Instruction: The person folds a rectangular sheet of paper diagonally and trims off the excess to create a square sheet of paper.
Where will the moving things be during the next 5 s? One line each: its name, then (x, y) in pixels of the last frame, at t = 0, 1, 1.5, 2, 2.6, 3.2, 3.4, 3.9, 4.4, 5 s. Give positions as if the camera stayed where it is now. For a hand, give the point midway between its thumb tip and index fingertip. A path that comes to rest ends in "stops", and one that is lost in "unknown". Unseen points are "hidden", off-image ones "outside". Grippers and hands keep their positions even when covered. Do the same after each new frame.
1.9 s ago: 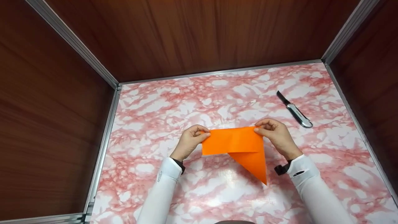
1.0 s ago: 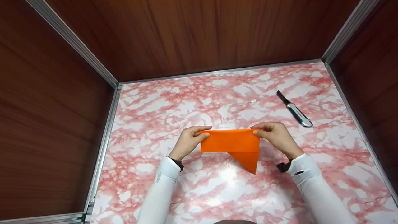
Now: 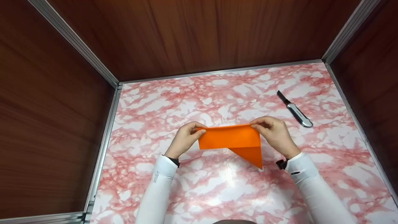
left hand: (209, 128) (220, 135) (220, 137) (226, 137) (219, 135) (217, 134) (217, 134) (233, 132) (227, 132) (219, 132)
right hand: (254, 123) (245, 128) (243, 132) (234, 134) (246, 128) (245, 130) (244, 132) (238, 131) (240, 131) (245, 129)

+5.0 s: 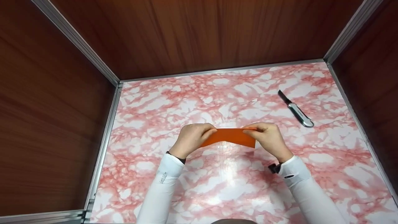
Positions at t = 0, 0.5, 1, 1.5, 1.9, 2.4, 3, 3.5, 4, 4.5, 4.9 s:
orange paper sheet: (229, 136) (230, 136) (231, 136) (233, 136) (228, 138) (233, 144) (233, 146) (231, 142) (228, 141) stops
left hand: (220, 131) (216, 134) (212, 133) (207, 129) (224, 129) (241, 129) (238, 129) (235, 127) (233, 127) (234, 129) (231, 128)
right hand: (246, 128) (246, 128) (250, 127) (251, 128) (238, 130) (237, 131) (235, 131) (234, 130) (235, 133) stops

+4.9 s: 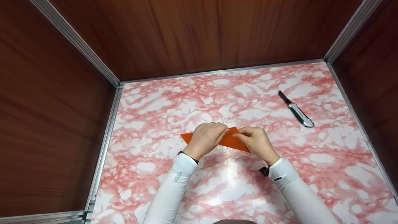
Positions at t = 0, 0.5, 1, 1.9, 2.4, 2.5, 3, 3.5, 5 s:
orange paper sheet: (228, 140) (228, 137) (229, 137) (230, 135) (231, 133) (231, 134) (232, 134) (233, 134) (235, 143)
left hand: (231, 129) (226, 130) (221, 130) (209, 129) (202, 129) (201, 130) (202, 126) (202, 126) (206, 131)
right hand: (236, 133) (239, 133) (242, 132) (251, 129) (254, 129) (254, 129) (254, 129) (255, 129) (252, 134)

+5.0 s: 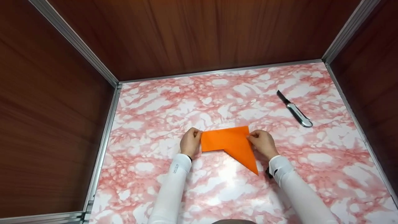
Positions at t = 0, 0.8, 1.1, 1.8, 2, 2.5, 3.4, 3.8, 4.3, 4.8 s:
orange paper sheet: (234, 143) (234, 143) (234, 144) (230, 143) (228, 139) (226, 135) (229, 136) stops
left hand: (205, 131) (225, 144) (225, 144) (229, 144) (237, 152) (232, 150) (228, 146) stops
right hand: (250, 134) (250, 135) (249, 131) (241, 142) (241, 142) (241, 145) (239, 149) (259, 133) (289, 114) (286, 120)

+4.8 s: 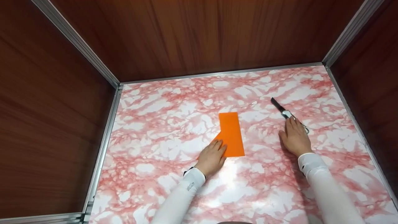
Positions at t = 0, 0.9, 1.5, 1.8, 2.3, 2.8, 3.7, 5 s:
silver and black utility knife: (289, 116) (269, 135) (268, 137) (267, 136) (267, 136) (262, 145) (257, 153) (257, 154)
right hand: (287, 122) (270, 143) (272, 135) (271, 135) (270, 137) (265, 144) (259, 154) (259, 155)

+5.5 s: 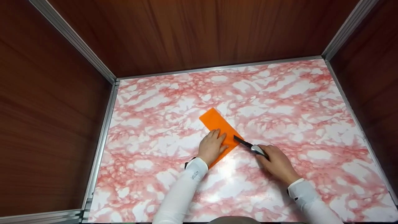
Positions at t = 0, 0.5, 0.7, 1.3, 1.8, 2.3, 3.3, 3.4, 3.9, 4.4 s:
right hand: (259, 150) (260, 150) (259, 150) (261, 149) (262, 151) (263, 147) (261, 143) stops

